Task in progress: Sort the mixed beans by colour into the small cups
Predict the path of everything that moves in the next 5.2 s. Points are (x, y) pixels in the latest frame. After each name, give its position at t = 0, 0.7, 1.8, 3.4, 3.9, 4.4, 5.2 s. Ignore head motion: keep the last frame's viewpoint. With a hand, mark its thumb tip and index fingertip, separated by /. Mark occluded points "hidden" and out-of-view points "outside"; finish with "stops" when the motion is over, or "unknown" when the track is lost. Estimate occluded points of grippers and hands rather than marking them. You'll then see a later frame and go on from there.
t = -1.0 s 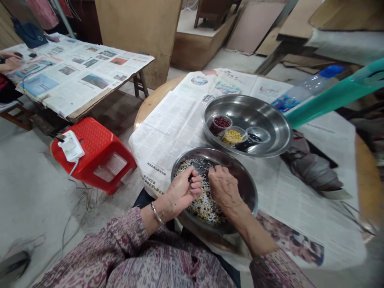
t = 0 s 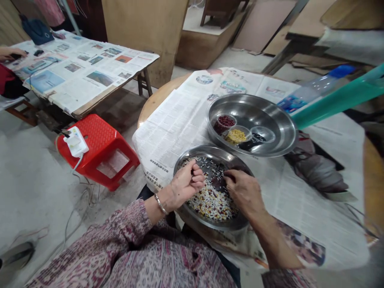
handful of small black beans: hidden hidden hidden (199, 176) (194, 176) (191, 176) (200, 173)
left hand: (196, 160)/(194, 168) (198, 164)/(197, 171) (197, 160)/(192, 169) (198, 163)/(202, 165) (198, 168)/(204, 163) (183, 158)/(204, 160) (197, 154)/(217, 152)
right hand: (225, 175)/(221, 171) (216, 173)/(210, 170) (225, 171)/(218, 167) (228, 173)/(224, 170) (218, 168)/(212, 166) (216, 177)/(212, 178) (238, 178)/(236, 172)

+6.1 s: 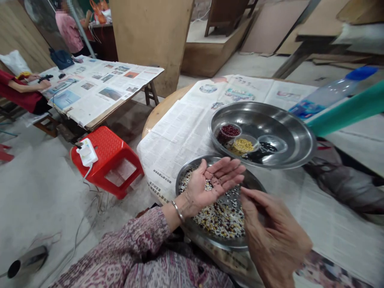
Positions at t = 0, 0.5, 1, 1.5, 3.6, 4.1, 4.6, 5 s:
left hand: (205, 161)/(229, 160) (201, 157)/(238, 161) (202, 158)/(242, 162) (203, 156)/(242, 161) (204, 155)/(242, 162) (201, 156)/(239, 160) (201, 157)/(240, 160) (200, 157)/(237, 162)
right hand: (241, 199)/(239, 190) (218, 192)/(214, 181) (209, 189)/(211, 179) (210, 187)/(211, 183) (210, 192)/(208, 190) (224, 198)/(223, 199) (216, 193)/(215, 193) (228, 197)/(224, 194)

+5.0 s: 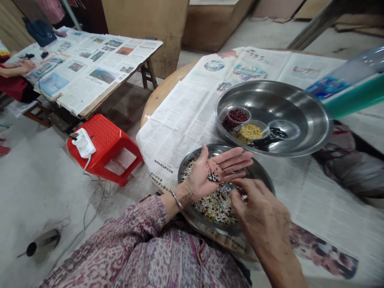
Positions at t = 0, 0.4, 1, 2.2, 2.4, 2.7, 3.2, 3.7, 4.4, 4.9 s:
left hand: (203, 146)/(243, 150) (204, 148)/(247, 153) (202, 148)/(247, 153) (206, 152)/(249, 158) (205, 152)/(246, 158) (201, 152)/(240, 157) (200, 150)/(242, 154) (200, 151)/(243, 156) (197, 148)/(235, 151) (198, 153)/(236, 155)
right hand: (232, 186)/(228, 183) (218, 184)/(213, 177) (221, 187)/(218, 181) (219, 186)/(212, 179) (216, 184)/(211, 176) (233, 187)/(229, 186) (220, 189)/(216, 182) (216, 188)/(215, 188) (229, 194)/(226, 187) (223, 195)/(220, 190)

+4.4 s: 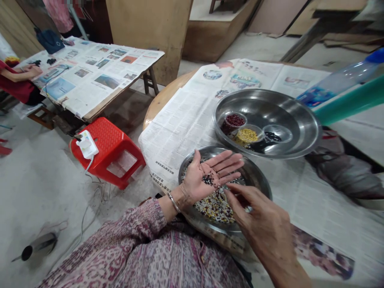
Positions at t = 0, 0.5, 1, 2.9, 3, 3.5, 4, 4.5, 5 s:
handful of small black beans: (208, 179) (210, 182) (209, 187) (205, 190) (204, 189) (206, 192) (205, 193) stops
left hand: (198, 149)/(233, 153) (198, 154)/(234, 156) (198, 159)/(233, 163) (194, 160)/(229, 164) (194, 160)/(229, 164) (196, 162)/(234, 166) unknown
right hand: (228, 193)/(224, 186) (221, 193)/(219, 189) (235, 194)/(233, 191) (232, 197)/(235, 201) (231, 198)/(232, 201) (212, 199)/(210, 198) (219, 198)/(218, 198) (211, 200)/(209, 201) (214, 201)/(212, 198)

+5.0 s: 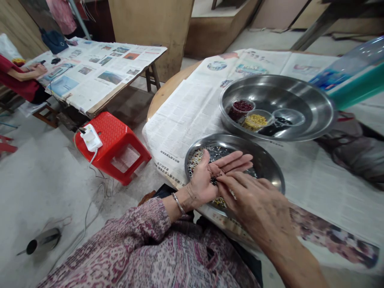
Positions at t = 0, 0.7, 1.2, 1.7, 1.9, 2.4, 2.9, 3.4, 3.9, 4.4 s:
handful of small black beans: (214, 181) (213, 180) (211, 169) (286, 99) hidden hidden hidden hidden hidden hidden
left hand: (205, 150)/(243, 153) (204, 149)/(239, 152) (206, 146)/(232, 143) (288, 68)/(334, 64) (291, 76)/(361, 77) (335, 59)/(353, 84) (270, 148)/(262, 155) (207, 189)/(214, 173) (244, 167)/(249, 160) (235, 187)/(236, 193)
right hand: (223, 184)/(221, 182) (242, 182)/(241, 183) (240, 192)/(244, 187) (238, 196)/(239, 190) (239, 195)/(241, 189) (241, 194)/(244, 189) (243, 195)/(247, 192) (242, 195)/(244, 191) (247, 196)/(248, 188) (252, 199)/(255, 192)

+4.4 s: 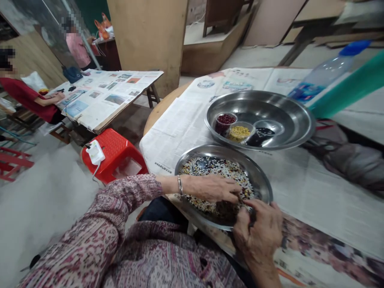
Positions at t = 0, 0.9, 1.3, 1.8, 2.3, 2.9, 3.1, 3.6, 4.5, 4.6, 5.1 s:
left hand: (226, 197)/(228, 203) (225, 198)/(229, 195) (204, 182)/(203, 182) (207, 187)/(212, 187) (206, 177)/(207, 180) (223, 161)/(224, 164) (216, 175)/(213, 176) (200, 181)/(198, 185) (219, 202)/(226, 208) (220, 188)/(222, 194) (200, 202)/(202, 199)

